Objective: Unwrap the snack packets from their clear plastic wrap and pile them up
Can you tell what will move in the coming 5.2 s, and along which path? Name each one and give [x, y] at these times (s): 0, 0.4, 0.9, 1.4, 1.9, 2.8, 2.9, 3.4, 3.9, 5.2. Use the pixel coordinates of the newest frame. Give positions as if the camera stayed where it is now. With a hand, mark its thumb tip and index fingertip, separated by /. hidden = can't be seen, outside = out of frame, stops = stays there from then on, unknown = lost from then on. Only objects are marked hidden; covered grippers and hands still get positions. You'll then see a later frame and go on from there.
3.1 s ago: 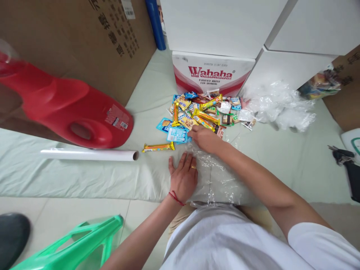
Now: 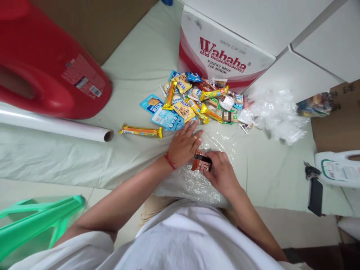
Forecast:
clear plastic wrap sheet: [202, 173] [200, 173] [205, 174] [205, 169] [207, 166] [207, 166] [205, 167] stops
right hand: [204, 170]/[202, 155] [207, 166]/[207, 151] [213, 124]/[207, 116] [216, 114]/[213, 106] [227, 106]/[225, 99] [211, 84]/[209, 80] [198, 99]/[196, 88] [209, 87]/[207, 83] [217, 98]/[219, 93] [211, 92]/[208, 81]

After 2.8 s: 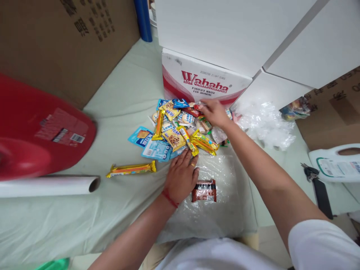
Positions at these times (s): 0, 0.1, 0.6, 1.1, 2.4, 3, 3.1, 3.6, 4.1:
clear plastic wrap sheet: [210, 195] [209, 196] [208, 195] [207, 196] [207, 196] [205, 201] [206, 201] [206, 201] [205, 196]
dark blue snack packet: [181, 104] [181, 104] [181, 104] [181, 104] [183, 108] [216, 130] [221, 165] [205, 191] [206, 191]
left hand: [197, 168]/[199, 156] [197, 168]/[199, 156] [197, 168]/[198, 157] [198, 169]/[199, 157] [197, 169]/[199, 156] [195, 163]/[198, 157] [192, 160]/[197, 157] [193, 163]/[195, 162] [190, 167]/[194, 164]
right hand: [200, 108]/[198, 104] [190, 124]/[186, 114] [199, 111]/[195, 107] [208, 118]/[209, 113] [201, 116]/[196, 106] [221, 122]/[220, 123] [225, 158]/[224, 152] [218, 197]/[217, 185] [220, 242]/[212, 230]

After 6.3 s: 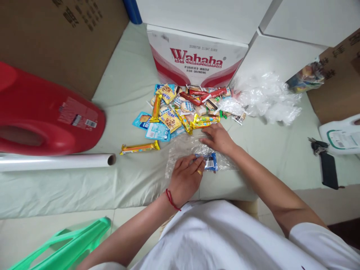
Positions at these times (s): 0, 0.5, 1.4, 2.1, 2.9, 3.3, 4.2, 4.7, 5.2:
clear plastic wrap sheet: [201, 156] [203, 157] [201, 164] [200, 166] [215, 162] [216, 164] [205, 161] [205, 157] [202, 152]
dark blue snack packet: [208, 162] [208, 162] [201, 163] [201, 164] [208, 161] [209, 162] [204, 160] [205, 156] [197, 156]
left hand: [202, 168]/[206, 163] [201, 170]/[206, 164] [184, 163]/[191, 144] [179, 164]/[179, 154] [203, 171]/[212, 163] [205, 169]/[212, 163] [196, 171]/[206, 170] [200, 177]/[207, 164] [193, 155]/[193, 154]
right hand: [202, 138]/[203, 134] [200, 146]/[203, 144] [202, 174]/[191, 173] [203, 180]/[192, 174] [229, 151]/[223, 146] [225, 162]/[226, 163] [204, 171]/[198, 162] [208, 191]/[200, 189] [218, 167]/[210, 158]

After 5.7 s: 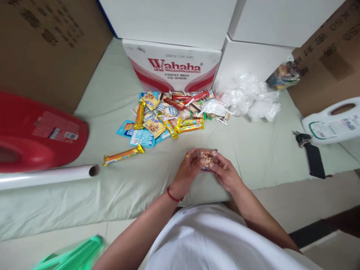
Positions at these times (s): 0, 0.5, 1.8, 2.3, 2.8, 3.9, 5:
clear plastic wrap sheet: [207, 160] [237, 150] hidden hidden hidden hidden hidden
brown snack packet: [207, 160] [237, 150] hidden hidden hidden hidden hidden
dark blue snack packet: [206, 167] [235, 156] hidden hidden hidden hidden hidden
crumpled clear plastic wrap: hidden hidden hidden [243, 99] [221, 110] [206, 130] [208, 134]
left hand: [204, 160]/[200, 154] [227, 151]/[223, 145] [219, 159]/[223, 163] [215, 159]/[212, 162] [212, 135]/[212, 137] [206, 128]/[204, 134] [199, 125]/[193, 128]
right hand: [209, 164]/[204, 152] [238, 152]/[239, 145] unknown

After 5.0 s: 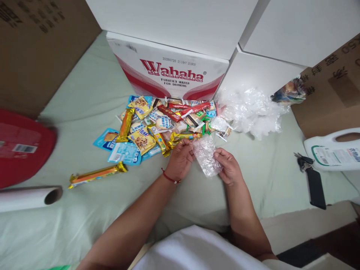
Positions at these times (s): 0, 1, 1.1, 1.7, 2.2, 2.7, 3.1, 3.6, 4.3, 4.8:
crumpled clear plastic wrap: [206, 156] [214, 147] [214, 146] [213, 146] [206, 146] [204, 153] [202, 154] [201, 154] stops
left hand: [196, 145]/[189, 147] [211, 161]/[213, 162] [209, 159]/[211, 160] [204, 155]/[207, 156] [184, 140]/[182, 142] [195, 143]/[193, 141] [197, 143]/[193, 149] [187, 138]/[191, 148] [188, 138]/[188, 151] [187, 137]/[185, 152]
right hand: [214, 154]/[213, 156] [218, 147]/[219, 154] [218, 147]/[220, 154] [225, 146]/[220, 149] [211, 155]/[214, 151] [216, 161]/[217, 159] [221, 144]/[219, 145] [225, 149]/[223, 150] [211, 139]/[212, 138] [224, 146]/[224, 147]

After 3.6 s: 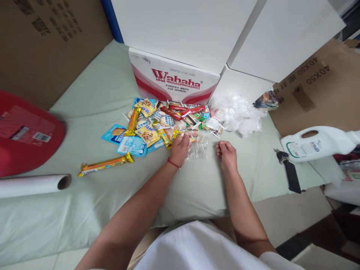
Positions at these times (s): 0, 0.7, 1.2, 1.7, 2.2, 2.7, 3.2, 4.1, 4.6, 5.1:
crumpled clear plastic wrap: [200, 146] [198, 144] [198, 144] [199, 143] [212, 148] [212, 155] [205, 152] [200, 152] [198, 151] [209, 154]
right hand: [219, 141]/[218, 143] [207, 133]/[208, 133] [219, 138]/[218, 139] [213, 134]/[214, 136] [244, 147]/[244, 151] [249, 164]/[251, 166] [209, 139]/[208, 135] [199, 135]/[199, 135] [200, 137]/[199, 137] [205, 134]/[210, 136]

